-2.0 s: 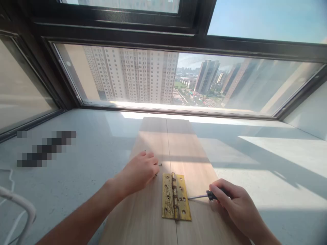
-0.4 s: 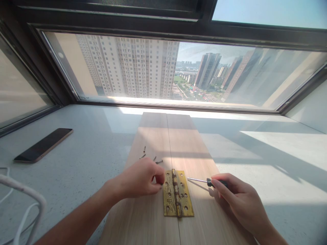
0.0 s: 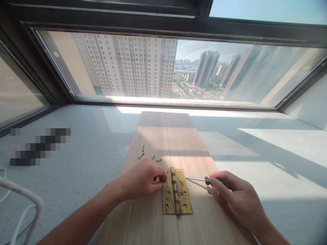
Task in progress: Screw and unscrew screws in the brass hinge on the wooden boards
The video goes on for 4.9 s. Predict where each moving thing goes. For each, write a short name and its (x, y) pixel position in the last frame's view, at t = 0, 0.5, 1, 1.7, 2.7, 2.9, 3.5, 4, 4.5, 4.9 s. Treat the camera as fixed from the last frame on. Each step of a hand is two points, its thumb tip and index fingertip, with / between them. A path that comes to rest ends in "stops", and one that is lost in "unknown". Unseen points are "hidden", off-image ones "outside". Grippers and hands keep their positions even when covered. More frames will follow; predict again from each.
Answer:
black-handled screwdriver: (206, 180) (208, 181) (207, 182) (209, 184) (210, 186) (208, 185) (208, 185) (211, 188) (210, 208) (210, 214)
small metal screw: (165, 182) (165, 180) (167, 171) (169, 169) (169, 170) (169, 170) (169, 170) (164, 165) (164, 167) (165, 168)
left hand: (160, 183)/(163, 188) (161, 180)/(163, 183) (164, 172)/(167, 174) (165, 171)/(165, 175) (166, 170)/(165, 174) (165, 170)/(164, 174) (165, 170)/(165, 174) (162, 164)/(164, 167) (161, 166)/(164, 170) (162, 168)/(164, 172)
right hand: (211, 178)/(211, 182) (211, 178)/(212, 183) (211, 178)/(211, 185) (211, 180)/(213, 188) (212, 182)/(215, 192) (210, 182)/(214, 192) (210, 182)/(213, 191) (214, 182)/(216, 193) (212, 204)/(216, 211) (212, 209)/(216, 215)

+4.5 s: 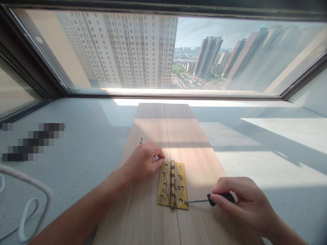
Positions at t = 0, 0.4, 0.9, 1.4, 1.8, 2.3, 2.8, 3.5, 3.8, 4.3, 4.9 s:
black-handled screwdriver: (211, 199) (211, 205) (215, 209) (219, 197) (213, 186) (213, 184) (213, 181) (212, 180) (212, 179) (212, 180) (214, 182)
small metal screw: (163, 159) (164, 160) (163, 157) hidden hidden hidden (166, 175) (166, 177) (166, 176) (166, 176) hidden
left hand: (160, 158)/(163, 162) (160, 160)/(163, 164) (160, 157)/(162, 160) (159, 170)/(162, 174) (162, 173)/(164, 177) (163, 174)/(166, 178) (163, 175)/(166, 178) (164, 178)/(166, 181) (164, 178)/(166, 180) (164, 178)/(165, 181) (162, 174)/(162, 177)
right hand: (212, 196)/(216, 202) (212, 201)/(217, 206) (217, 202)/(225, 211) (218, 191)/(226, 202) (215, 182)/(218, 190) (215, 179)/(215, 187) (216, 178)/(217, 185) (215, 175)/(217, 184) (214, 173)/(217, 184) (215, 174)/(217, 185) (215, 175)/(219, 187)

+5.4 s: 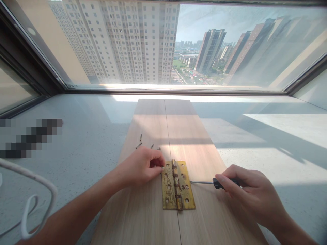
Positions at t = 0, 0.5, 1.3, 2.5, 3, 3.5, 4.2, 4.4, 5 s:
black-handled screwdriver: (216, 183) (214, 184) (214, 179) (216, 168) (217, 163) (217, 162) (216, 164) stops
small metal screw: hidden hidden (165, 171) hidden hidden hidden hidden hidden (132, 158)
left hand: (163, 170)/(163, 173) (162, 169)/(162, 171) (163, 172)/(165, 176) (133, 147)/(130, 149) (134, 148)/(131, 150) (134, 150)/(131, 152) (135, 153)/(134, 153) (135, 154)/(135, 153) (128, 161)/(129, 160)
right hand: (217, 175)/(222, 189) (215, 177)/(220, 190) (216, 172)/(220, 184) (220, 160)/(222, 175) (221, 155)/(220, 166) (221, 154)/(220, 166) (220, 158)/(221, 169) stops

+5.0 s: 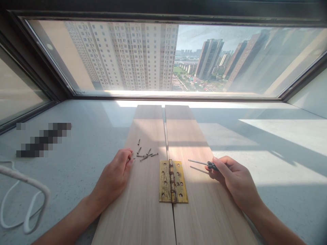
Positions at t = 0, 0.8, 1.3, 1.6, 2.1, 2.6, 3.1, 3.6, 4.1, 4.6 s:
left hand: (131, 161)/(132, 160) (133, 156)/(133, 154) (134, 156)/(134, 155) (134, 157)/(134, 157) (133, 155)/(133, 154) (133, 156)/(134, 154) (134, 157)/(134, 156) (132, 157)/(133, 155) stops

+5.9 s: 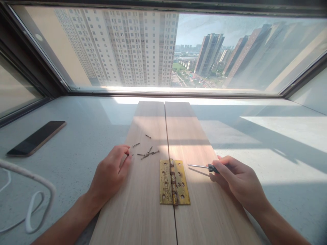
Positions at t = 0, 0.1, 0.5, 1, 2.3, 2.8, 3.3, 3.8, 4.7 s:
black-handled screwdriver: (211, 167) (211, 168) (210, 169) (210, 169) (177, 145) (175, 147) (166, 147) (161, 160) (163, 154)
small metal screw: (132, 155) (134, 156) (155, 175) (160, 167) (164, 161) (164, 161) hidden hidden (152, 165)
left hand: (128, 156)/(129, 156) (130, 158)/(131, 157) (153, 171)/(154, 175) (158, 165)/(159, 167) (164, 162)/(165, 164) (164, 162)/(165, 164) (166, 157)/(166, 162) (139, 136)/(143, 135) (135, 133)/(137, 129)
right hand: (214, 162)/(216, 171) (213, 162)/(216, 171) (214, 162)/(217, 173) (214, 162)/(217, 173) (173, 144)/(175, 147) (174, 146)/(176, 151) (160, 149)/(173, 154) (170, 158)/(171, 162) (168, 154)/(173, 153)

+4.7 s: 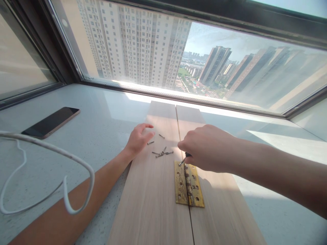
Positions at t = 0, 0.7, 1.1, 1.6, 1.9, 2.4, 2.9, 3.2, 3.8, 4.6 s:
right hand: (190, 157)/(197, 157) (185, 162)/(195, 163) (190, 160)/(199, 164) (199, 157)/(200, 164) (198, 163)/(187, 161) (182, 161)/(195, 166) (188, 160)/(198, 164) (193, 163)/(192, 163) (189, 162)/(202, 167) (187, 162)/(193, 164)

